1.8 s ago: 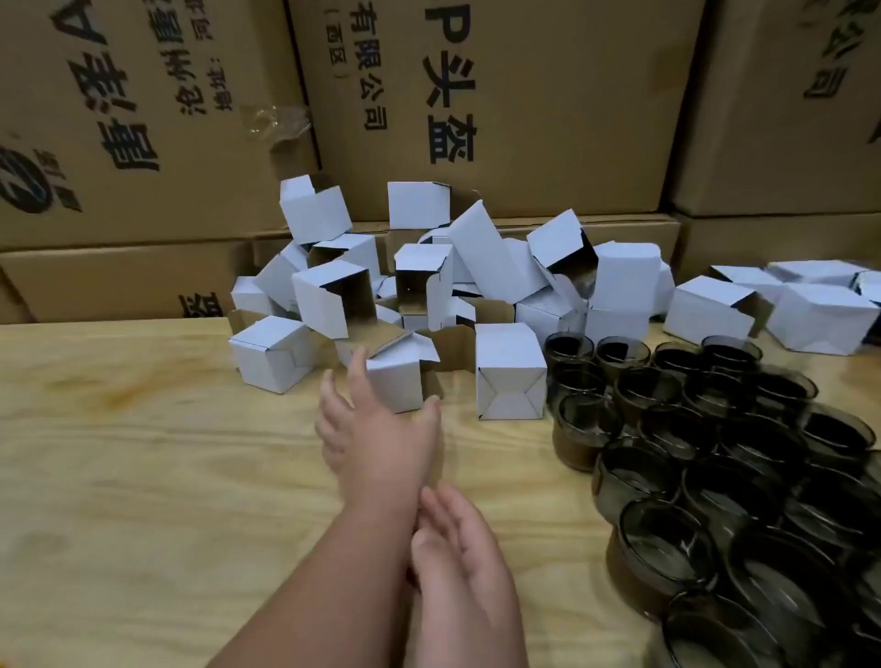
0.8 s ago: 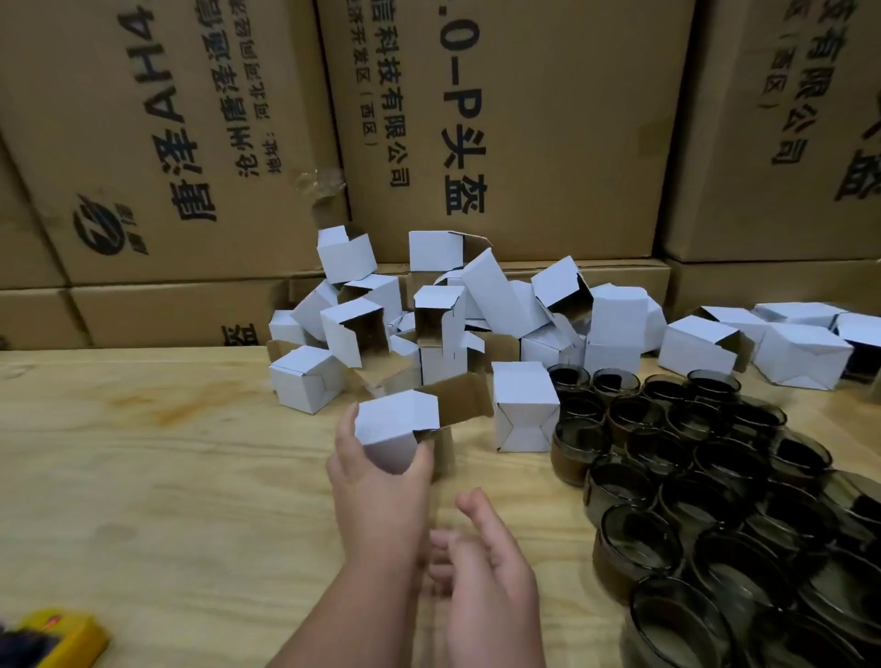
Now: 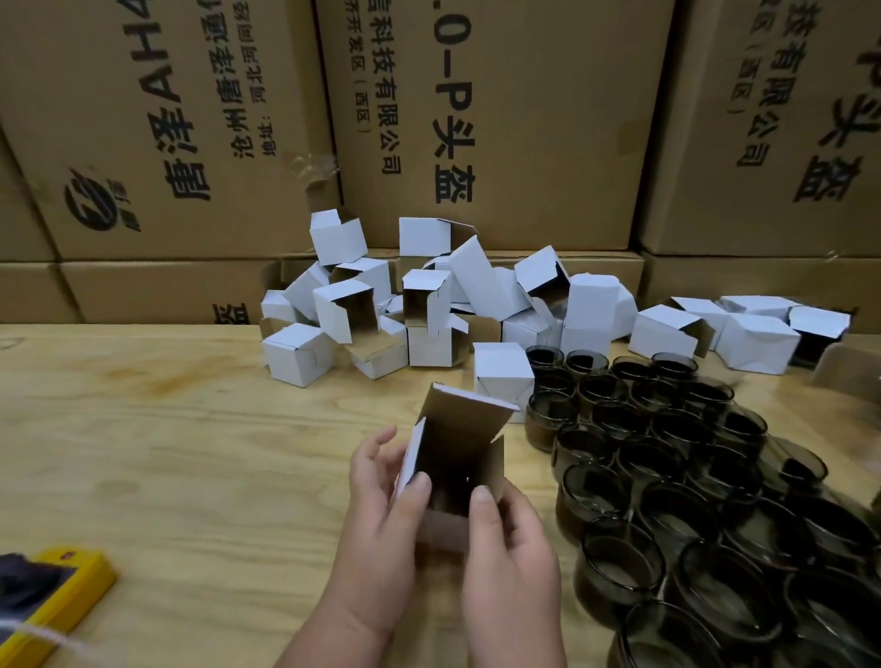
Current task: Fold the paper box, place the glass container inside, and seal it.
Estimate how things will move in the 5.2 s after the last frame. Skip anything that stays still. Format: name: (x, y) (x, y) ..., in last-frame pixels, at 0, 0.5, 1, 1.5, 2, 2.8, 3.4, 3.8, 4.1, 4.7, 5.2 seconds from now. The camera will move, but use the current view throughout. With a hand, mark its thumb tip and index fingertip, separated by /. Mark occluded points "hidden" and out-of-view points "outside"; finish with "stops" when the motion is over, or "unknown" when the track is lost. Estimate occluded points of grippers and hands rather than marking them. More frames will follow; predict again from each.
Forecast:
white paper box: (454, 479) (443, 519) (449, 500) (439, 499) (443, 501) (434, 482) (386, 456) (432, 479) (449, 494) (456, 477) (461, 489)
smoky glass container: (593, 501) (593, 501) (593, 501) (593, 501) (593, 501) (555, 490) (495, 491) (490, 446) (483, 446) (473, 475) (455, 478)
left hand: (427, 485)/(407, 431) (400, 479)/(421, 459) (391, 474)/(374, 429) (397, 480)/(435, 435) (445, 503)/(417, 418) (461, 519)/(397, 415) (416, 482)/(329, 412) (464, 515)/(382, 407) (467, 528)/(411, 414) (465, 530)/(422, 433) (464, 523)/(406, 449)
right hand: (472, 493)/(468, 472) (489, 482)/(464, 511) (505, 476)/(496, 441) (491, 467)/(486, 444) (473, 483)/(494, 443) (486, 498)/(516, 446) (463, 503)/(480, 510) (464, 484)/(476, 480) (455, 485)/(473, 478) (454, 484)/(452, 507) (443, 487)/(511, 410)

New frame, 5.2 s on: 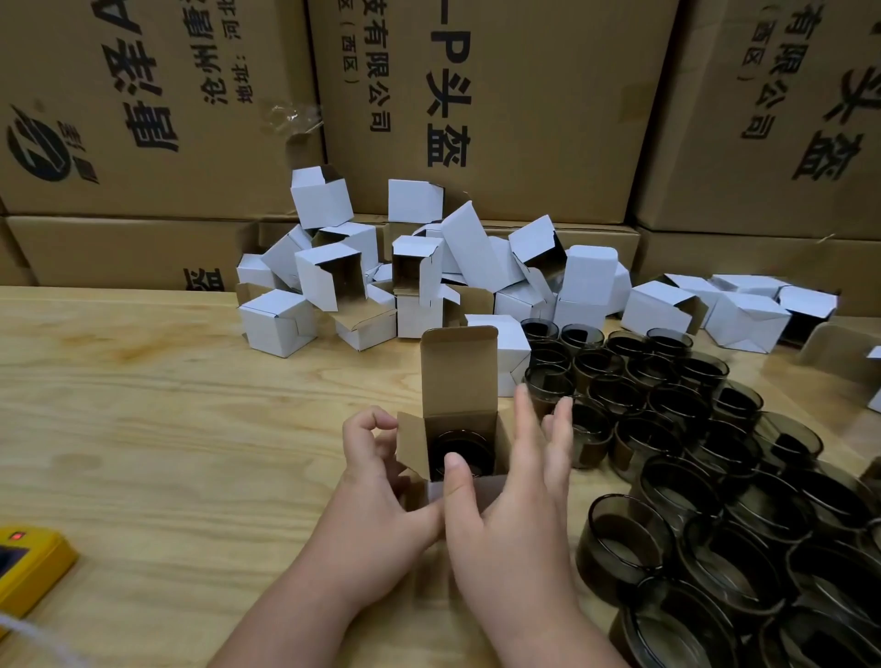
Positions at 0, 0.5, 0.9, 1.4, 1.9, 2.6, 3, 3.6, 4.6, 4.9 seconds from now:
white paper box: (461, 461) (458, 464) (451, 465) (448, 474) (456, 475) (454, 464) (451, 464) (437, 460) (381, 428) (329, 404)
left hand: (464, 497)/(401, 420) (446, 491)/(426, 423) (437, 438)/(449, 437) (428, 451)/(392, 378) (458, 470)/(434, 429) (441, 464)/(446, 443) (447, 456)/(444, 449) (423, 434)/(433, 441) (419, 456)/(385, 449) (342, 407)/(322, 400)
right hand: (442, 459)/(518, 378) (467, 458)/(506, 385) (467, 451)/(442, 455) (482, 450)/(470, 427) (494, 450)/(471, 434) (487, 446)/(482, 420) (482, 446)/(481, 428) (456, 451)/(457, 446) (425, 494)/(429, 422) (424, 498)/(430, 433)

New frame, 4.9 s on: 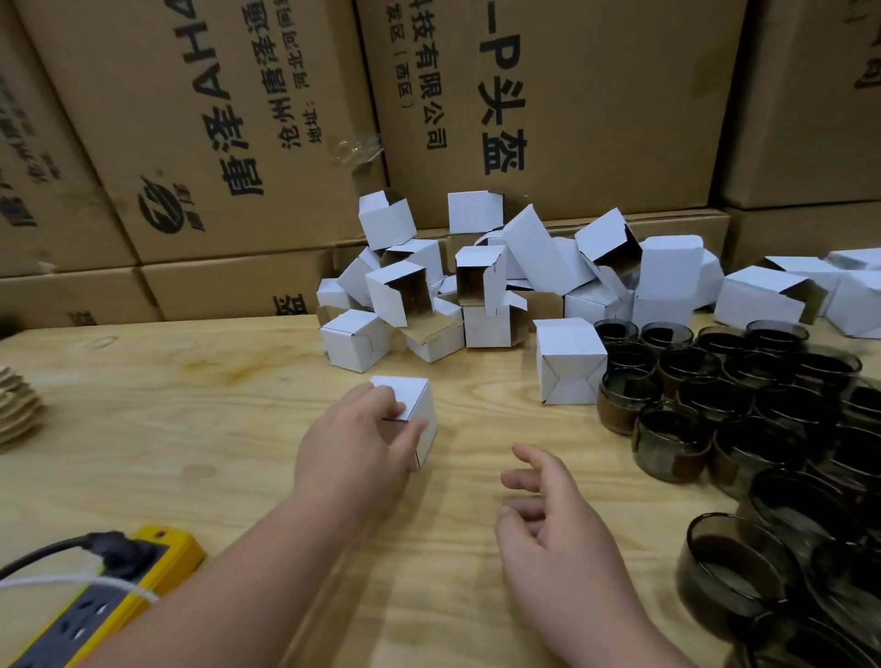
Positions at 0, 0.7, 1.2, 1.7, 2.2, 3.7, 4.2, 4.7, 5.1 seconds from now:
white paper box: (403, 417) (352, 401) stops
white paper box: (570, 359) (570, 359) (570, 359) (570, 359) (547, 357) (554, 454) (544, 465) (529, 462) (535, 453)
left hand: (416, 420)/(397, 414) (364, 449)/(341, 394) (378, 516)/(387, 493) (586, 420)/(543, 338) (576, 372)/(529, 350) (539, 468)/(504, 420) (507, 443)/(502, 423) (458, 458)/(497, 445) (520, 452)/(531, 403)
right hand: (501, 511)/(503, 446) (500, 513)/(495, 450) (498, 512)/(493, 455) (538, 471)/(561, 420) (532, 468)/(552, 419) (566, 479)/(543, 450) (564, 463)/(580, 420) (568, 451)/(588, 413) (566, 448)/(588, 411)

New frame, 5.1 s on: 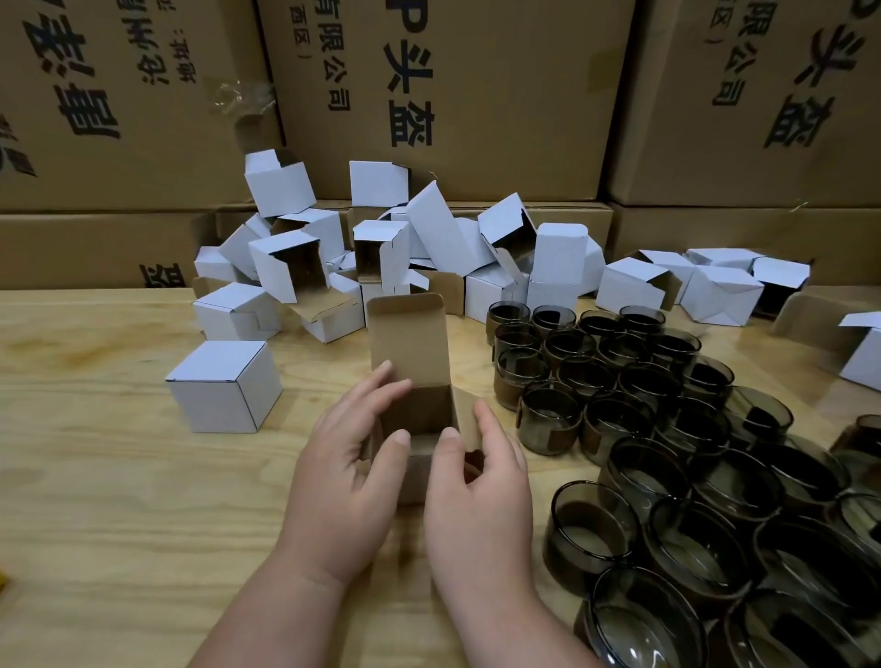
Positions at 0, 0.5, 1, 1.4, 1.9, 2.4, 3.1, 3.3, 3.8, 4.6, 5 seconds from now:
white paper box: (417, 434) (414, 441) (410, 441) (384, 429) (364, 420) (380, 419) (419, 425) (419, 424) (419, 431) (417, 442) (425, 442)
smoky glass container: (548, 417) (548, 417) (548, 417) (548, 417) (462, 435) (450, 381) (434, 411) (431, 417) (423, 422) (423, 422) hidden
left hand: (400, 434)/(414, 382) (417, 436)/(394, 372) (434, 437)/(393, 368) (416, 417)/(349, 363) (396, 405)/(271, 354) (400, 407)/(320, 354) (447, 450)/(377, 346) (448, 448)/(381, 346) (444, 434)/(365, 368) (404, 418)/(381, 356) (416, 424)/(410, 380)
right hand: (449, 428)/(474, 390) (452, 421)/(477, 386) (456, 429)/(484, 374) (470, 419)/(515, 378) (444, 438)/(451, 412) (462, 419)/(461, 411) (436, 434)/(430, 422) (433, 434)/(422, 428) (443, 429)/(498, 363) (454, 423)/(433, 415) (452, 416)/(453, 412)

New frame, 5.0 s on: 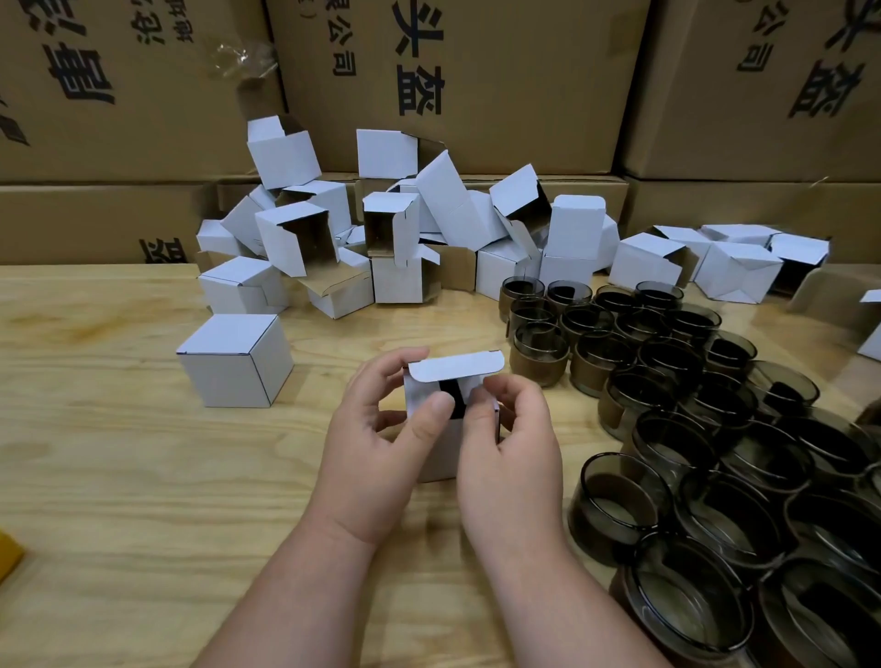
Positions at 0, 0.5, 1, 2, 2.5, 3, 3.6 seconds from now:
white paper box: (452, 413) (444, 406) (443, 402) (402, 382) (328, 366) (320, 354) (306, 353)
left hand: (442, 395)/(433, 351) (414, 395)/(425, 371) (424, 400)/(429, 388) (425, 392)/(394, 365) (351, 390)/(321, 355) (347, 365)/(315, 339) (331, 362)/(296, 339)
right hand: (475, 388)/(475, 385) (502, 384)/(506, 346) (481, 393)/(476, 371) (437, 434)/(423, 365) (437, 447)/(445, 369) (437, 449)/(438, 371) (434, 449)/(434, 379)

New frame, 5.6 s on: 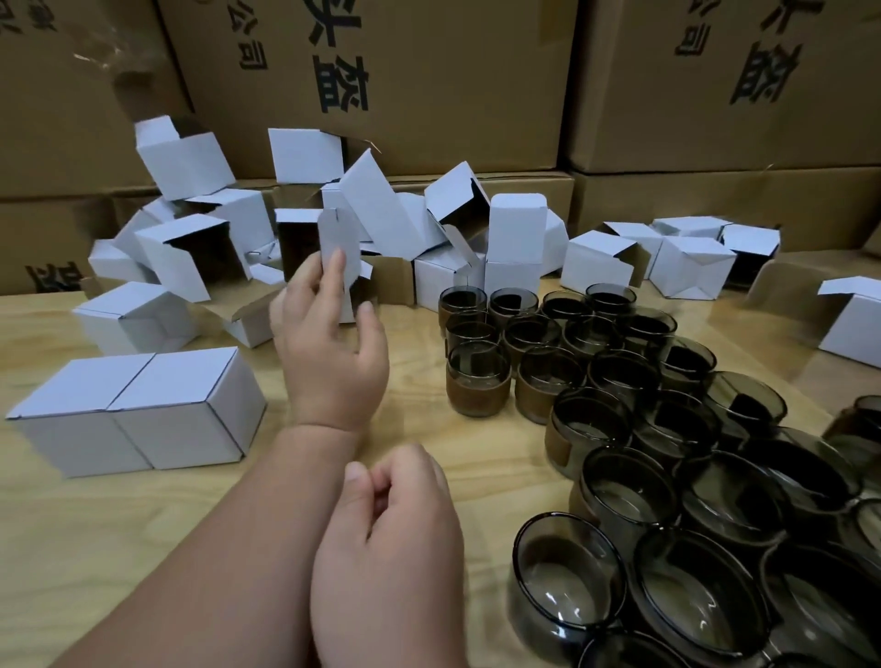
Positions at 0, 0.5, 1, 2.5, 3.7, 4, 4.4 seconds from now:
white paper box: (317, 245) (312, 413) (292, 494) (330, 454) (340, 425) (343, 439) (336, 436)
left hand: (359, 309)/(330, 260) (184, 452)/(180, 412) (279, 468)/(173, 369) (314, 423)/(318, 374) (351, 427)/(292, 368) (341, 433)/(279, 375) (324, 424)/(257, 370)
right hand: (361, 468)/(383, 479) (411, 437)/(400, 466) (394, 454)/(431, 386) (369, 472)/(393, 394) (292, 513)/(353, 408) (321, 492)/(383, 420) (371, 499)/(410, 415)

